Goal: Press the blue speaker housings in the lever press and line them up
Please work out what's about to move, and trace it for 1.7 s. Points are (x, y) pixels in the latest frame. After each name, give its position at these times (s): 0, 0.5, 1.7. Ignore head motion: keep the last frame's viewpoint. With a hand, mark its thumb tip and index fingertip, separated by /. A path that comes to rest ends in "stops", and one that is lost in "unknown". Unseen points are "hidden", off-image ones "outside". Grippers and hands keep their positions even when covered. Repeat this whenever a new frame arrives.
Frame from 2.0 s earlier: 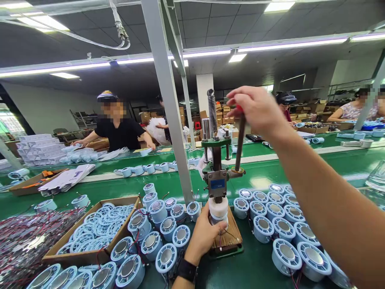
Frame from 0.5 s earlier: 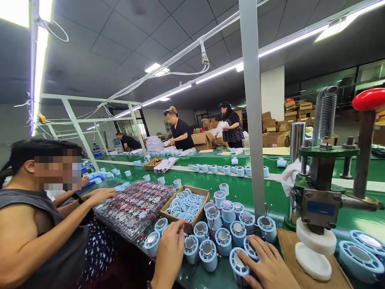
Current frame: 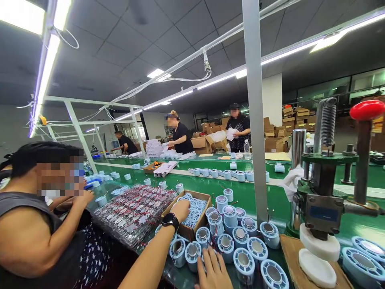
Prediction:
blue plastic ring: hidden (142, 253) (194, 246)
left hand: (195, 203)/(192, 200) (186, 212)/(181, 211) (188, 250)/(192, 251)

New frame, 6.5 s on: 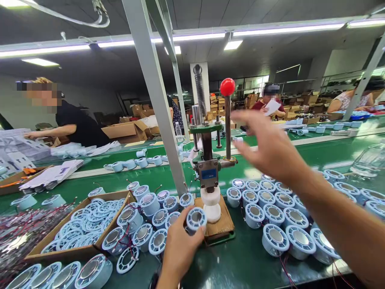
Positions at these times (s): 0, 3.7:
left hand: (202, 235)/(197, 213) (76, 231)/(84, 223)
right hand: (236, 146)/(228, 124) outside/(117, 288)

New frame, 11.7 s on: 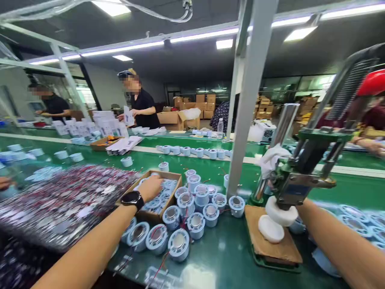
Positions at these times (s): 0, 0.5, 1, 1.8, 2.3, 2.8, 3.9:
press lever with red knob: (356, 111) (356, 111) (356, 111) (356, 111) (356, 111) (356, 111) outside
blue speaker housing: hidden hidden (243, 278) (253, 272) (270, 283) (257, 260) (268, 218)
blue slotted cover with metal disc: hidden hidden outside (275, 284) (270, 278) (257, 256) hidden

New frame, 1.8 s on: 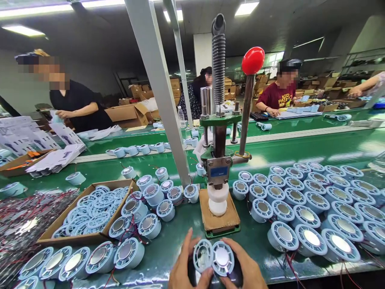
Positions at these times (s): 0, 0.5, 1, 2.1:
press lever with red knob: (247, 103) (247, 103) (247, 103) (295, 190)
blue speaker housing: (203, 257) (215, 261) (204, 246) (214, 205)
blue slotted cover with metal disc: (222, 258) (215, 256) (205, 243) hidden
left hand: (207, 268)/(195, 233) (209, 276)/(208, 232) (205, 244)/(199, 218) (221, 205)/(209, 183)
right hand: (231, 274)/(224, 244) (223, 268)/(221, 236) (244, 223)/(229, 197) (323, 231)/(310, 235)

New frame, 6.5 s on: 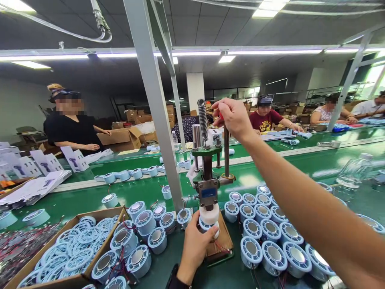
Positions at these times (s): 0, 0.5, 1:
press lever with red knob: (226, 138) (244, 158) (249, 178)
left hand: (216, 225)/(207, 210) (216, 232)/(204, 206) (217, 233)/(209, 216)
right hand: (222, 102)/(214, 105) (256, 143)/(238, 142) (262, 173)/(254, 171)

